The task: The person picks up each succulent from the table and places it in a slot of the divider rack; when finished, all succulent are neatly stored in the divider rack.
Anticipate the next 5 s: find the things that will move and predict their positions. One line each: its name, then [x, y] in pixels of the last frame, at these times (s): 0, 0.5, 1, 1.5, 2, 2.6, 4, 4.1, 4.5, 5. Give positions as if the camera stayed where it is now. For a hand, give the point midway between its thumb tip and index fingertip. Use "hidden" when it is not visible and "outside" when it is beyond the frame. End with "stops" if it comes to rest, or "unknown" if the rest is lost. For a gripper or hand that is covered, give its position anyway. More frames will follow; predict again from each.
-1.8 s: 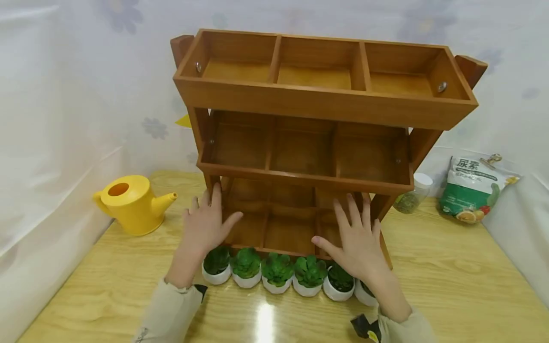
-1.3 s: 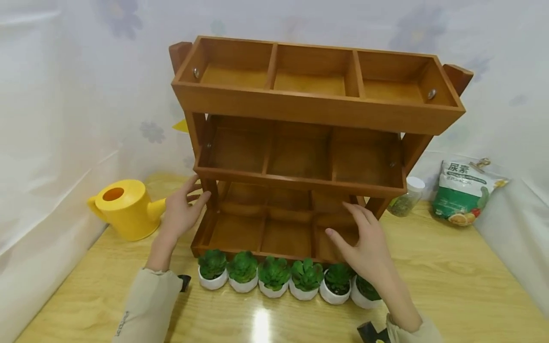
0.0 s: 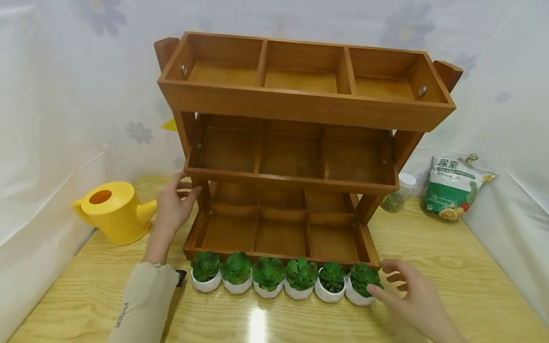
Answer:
succulent in white pot: [362, 285] [362, 285] [362, 284] [363, 284] [369, 276] [352, 234] [330, 230] stops
right hand: [374, 275] [367, 287] [363, 283] [365, 283] [372, 271] [357, 231] [333, 227] [332, 228] [333, 230] [345, 228]

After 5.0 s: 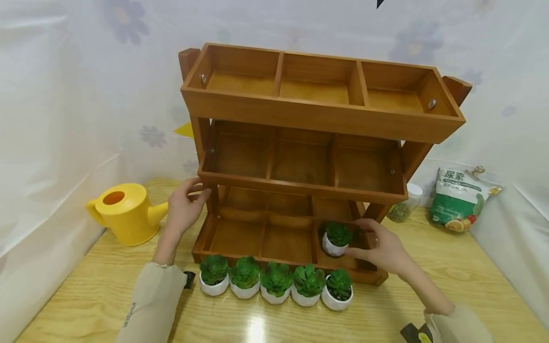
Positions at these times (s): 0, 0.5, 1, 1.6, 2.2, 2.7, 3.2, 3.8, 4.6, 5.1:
succulent in white pot: [338, 290] [338, 290] [338, 290] [338, 290] [338, 290] [338, 290] [344, 293] [357, 279] [341, 244] [308, 237]
right hand: [353, 237] [361, 255] [360, 276] [348, 293] [341, 290] [341, 289] [346, 292] [361, 274] [344, 241] [313, 234]

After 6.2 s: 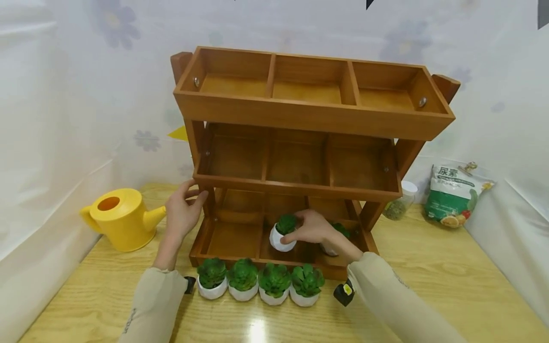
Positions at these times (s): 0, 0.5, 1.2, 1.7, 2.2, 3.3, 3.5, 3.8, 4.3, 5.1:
right hand: [290, 228] [284, 230] [287, 231] [298, 238] [315, 253] [316, 279] [313, 284] [311, 288] [309, 296] [309, 296]

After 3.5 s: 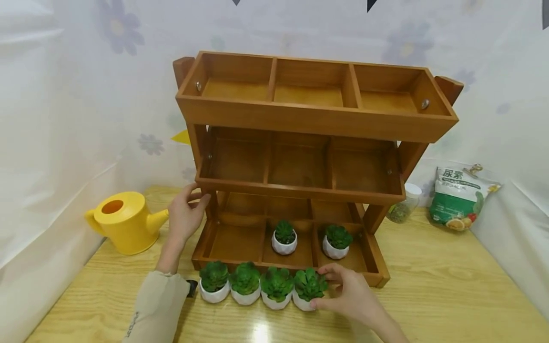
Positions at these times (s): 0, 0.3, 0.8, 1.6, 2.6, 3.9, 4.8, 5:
succulent in white pot: [309, 289] [309, 290] [312, 299] [312, 299] [310, 269] [247, 243] [232, 238] [230, 240]
right hand: [316, 288] [314, 292] [312, 300] [311, 300] [315, 264] [250, 241] [235, 238] [235, 241]

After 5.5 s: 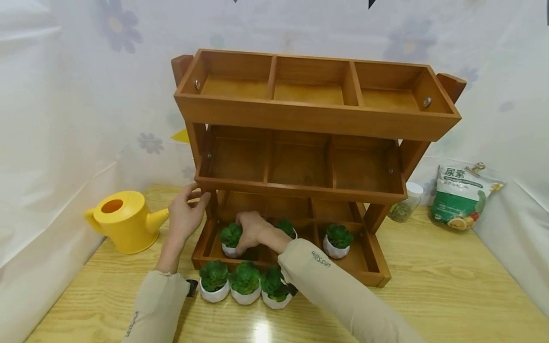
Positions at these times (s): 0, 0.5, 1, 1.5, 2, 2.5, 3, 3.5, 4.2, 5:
right hand: [238, 241] [244, 228] [259, 254] [290, 258] [294, 271] [284, 287] [281, 289] [281, 291] [281, 296] [284, 283]

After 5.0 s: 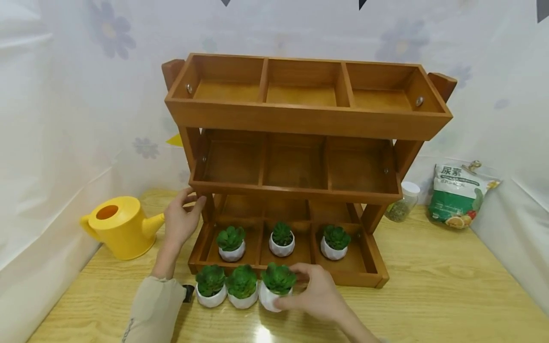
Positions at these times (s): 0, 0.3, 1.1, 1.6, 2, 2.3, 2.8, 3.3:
succulent in white pot: [278, 287] [274, 275] [294, 197] [321, 176] [346, 161] [352, 157] [347, 155] [350, 159]
right hand: [281, 286] [282, 272] [303, 199] [328, 175] [355, 157] [361, 153] [352, 150] [355, 158]

